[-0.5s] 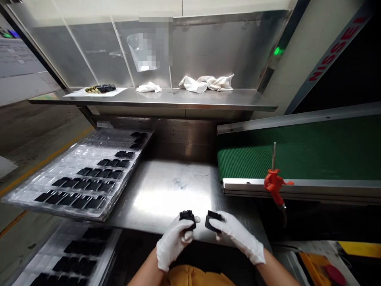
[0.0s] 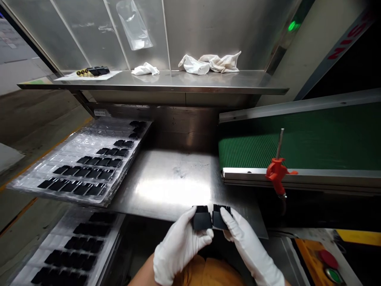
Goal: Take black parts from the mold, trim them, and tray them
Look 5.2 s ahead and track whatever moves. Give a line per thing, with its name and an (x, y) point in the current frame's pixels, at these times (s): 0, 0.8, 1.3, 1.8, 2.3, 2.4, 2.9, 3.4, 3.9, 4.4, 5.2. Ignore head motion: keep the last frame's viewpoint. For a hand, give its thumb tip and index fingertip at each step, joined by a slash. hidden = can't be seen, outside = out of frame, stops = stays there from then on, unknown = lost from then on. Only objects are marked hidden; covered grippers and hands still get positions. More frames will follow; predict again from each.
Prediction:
black plastic part: (202, 218) (206, 220) (202, 220) (200, 217) (200, 217) (203, 218) (196, 210) (196, 211) (196, 224) (189, 219) (190, 219)
black plastic part: (221, 217) (214, 218) (212, 218) (221, 218) (221, 217) (218, 220) (224, 209) (218, 213) (219, 228) (218, 199) (214, 200)
left hand: (199, 207)/(209, 211) (201, 210)/(219, 216) (203, 217)/(219, 226) (213, 231)/(208, 214) (210, 221)/(201, 202) (212, 222)/(202, 201) (197, 205)/(202, 204) (201, 216)/(199, 209) (205, 237)/(200, 220) (193, 224)/(195, 214) (192, 220)/(194, 214)
right hand: (222, 209)/(216, 216) (220, 227)/(212, 204) (213, 222)/(214, 217) (223, 224)/(225, 215) (224, 223)/(228, 203) (223, 227)/(224, 207) (225, 210)/(228, 200) (218, 215)/(224, 201) (221, 225)/(225, 212) (219, 201)/(220, 196) (223, 206)/(219, 201)

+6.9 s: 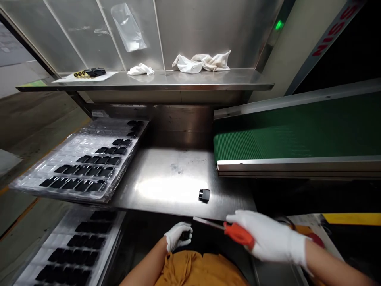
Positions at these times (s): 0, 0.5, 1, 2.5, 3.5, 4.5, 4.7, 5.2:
black plastic part: (185, 236) (188, 245) (187, 241) (190, 240) (186, 240) (182, 235) stops
red air blow gun: (238, 234) (223, 251) (224, 249) (221, 243) (218, 244) (217, 241) (214, 237) (213, 242)
left hand: (193, 227)/(191, 226) (198, 236)/(195, 236) (193, 225)/(192, 235) (186, 252)/(194, 241) (193, 228)/(190, 232) (188, 226)/(185, 227) (188, 225)/(185, 225) (184, 226)/(183, 226)
right hand: (245, 217)/(246, 208) (237, 259)/(233, 257) (240, 260)/(237, 257) (235, 254)/(231, 247) (230, 255)/(227, 247) (228, 253)/(225, 246) (225, 248)/(223, 242) (226, 254)/(223, 247)

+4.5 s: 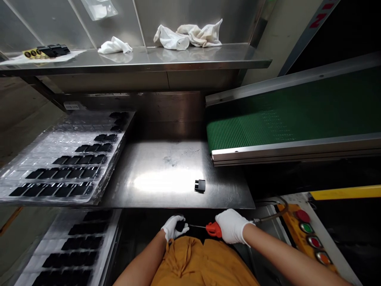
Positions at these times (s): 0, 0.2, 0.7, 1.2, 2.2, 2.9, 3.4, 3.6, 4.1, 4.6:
red air blow gun: (214, 230) (212, 226) (211, 230) (208, 230) (205, 228) (207, 228) (216, 226) (215, 227) stops
left hand: (185, 217)/(183, 218) (185, 216)/(182, 216) (181, 217)/(180, 217) (181, 216)/(181, 215) (180, 216)/(179, 215) (186, 213)/(181, 216) (183, 235)/(185, 222) (183, 236)/(188, 223) (184, 234)/(191, 220) (185, 234)/(189, 224)
right hand: (225, 239)/(222, 232) (223, 235)/(220, 229) (223, 240)/(221, 234) (219, 238)/(216, 231) (213, 236)/(214, 232) (217, 236)/(215, 231) (228, 233)/(224, 227) (227, 234)/(223, 228) (220, 233)/(221, 228) (222, 234)/(221, 229)

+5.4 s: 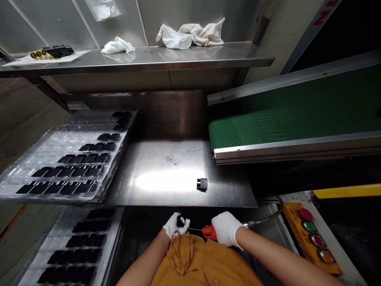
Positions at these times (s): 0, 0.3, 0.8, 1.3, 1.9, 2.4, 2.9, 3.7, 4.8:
black plastic part: (181, 222) (181, 222) (180, 222) (181, 222) (180, 223) (178, 232) (177, 221) (166, 210) (184, 247)
red air blow gun: (210, 232) (210, 231) (209, 229) (211, 231) (210, 227) hidden hidden (218, 226) (226, 243)
left hand: (182, 212)/(180, 216) (183, 213)/(180, 216) (184, 214)/(182, 212) (184, 214)/(184, 213) (184, 214)/(184, 214) (185, 225)/(182, 220) (184, 228)/(182, 216) (188, 226)/(169, 194) (186, 261)/(188, 247)

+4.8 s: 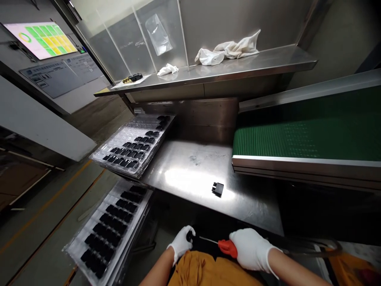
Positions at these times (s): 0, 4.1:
black plastic part: (218, 189) (195, 209)
red air blow gun: (228, 248) (223, 233)
left hand: (189, 248)/(193, 238) (196, 218)/(197, 213)
right hand: (241, 260)/(237, 254) (225, 242)/(226, 236)

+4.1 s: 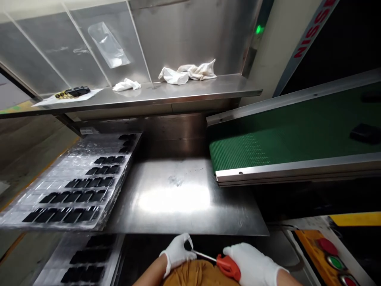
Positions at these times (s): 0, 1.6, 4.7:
black plastic part: (188, 245) (178, 252) (182, 244)
red air blow gun: (229, 267) (214, 261) (213, 255)
left hand: (194, 259)/(193, 250) (188, 242)/(183, 247) (185, 227)/(186, 232)
right hand: (234, 279)/(232, 270) (221, 272)/(221, 263) (216, 266)/(219, 258)

